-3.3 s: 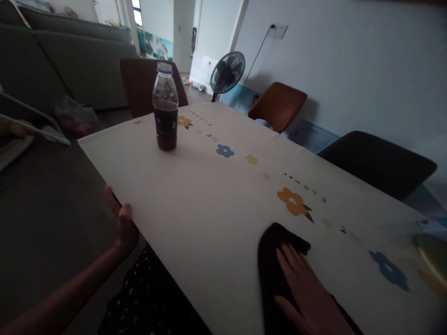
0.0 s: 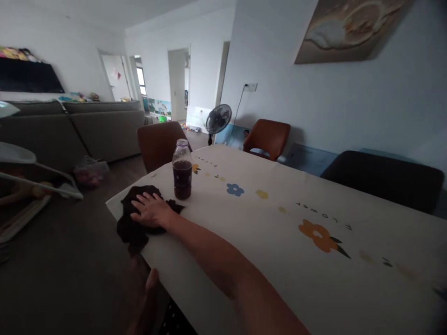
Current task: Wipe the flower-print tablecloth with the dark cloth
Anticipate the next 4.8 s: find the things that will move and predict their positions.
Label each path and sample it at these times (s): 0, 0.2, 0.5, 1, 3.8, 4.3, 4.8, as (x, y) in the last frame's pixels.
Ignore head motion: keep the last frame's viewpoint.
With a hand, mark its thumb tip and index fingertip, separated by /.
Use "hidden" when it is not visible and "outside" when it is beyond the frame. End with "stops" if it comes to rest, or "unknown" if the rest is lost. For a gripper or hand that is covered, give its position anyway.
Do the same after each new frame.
dark cloth: (143, 214) (160, 235) (227, 260) (355, 310) outside stops
clear plastic bottle of dark drink: (182, 171) (182, 171) (182, 171) (184, 172) hidden (188, 188) hidden
right hand: (129, 216)/(132, 202) (150, 233)/(150, 216) (221, 249)/(214, 230) (339, 290)/(327, 263) unknown

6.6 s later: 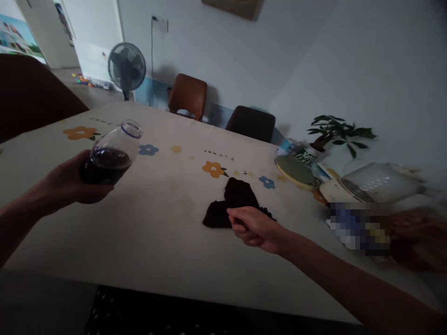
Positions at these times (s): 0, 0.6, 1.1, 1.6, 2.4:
clear plastic bottle of dark drink: (112, 156) (123, 158) (150, 161) (179, 173) (184, 168)
left hand: (115, 184)/(108, 156) (131, 183)/(122, 154) (150, 180)/(144, 161) (160, 181)/(171, 165) (167, 174)/(178, 159)
right hand: (224, 208)/(231, 218) (234, 135)/(233, 133) unknown

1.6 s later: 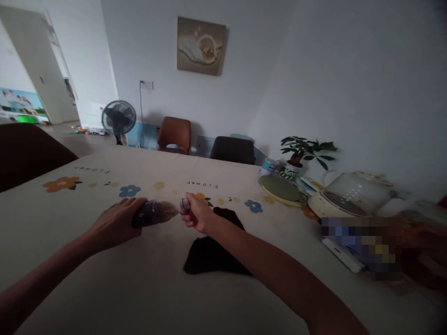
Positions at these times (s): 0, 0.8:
left hand: (134, 225)/(148, 204) (143, 215)/(155, 198)

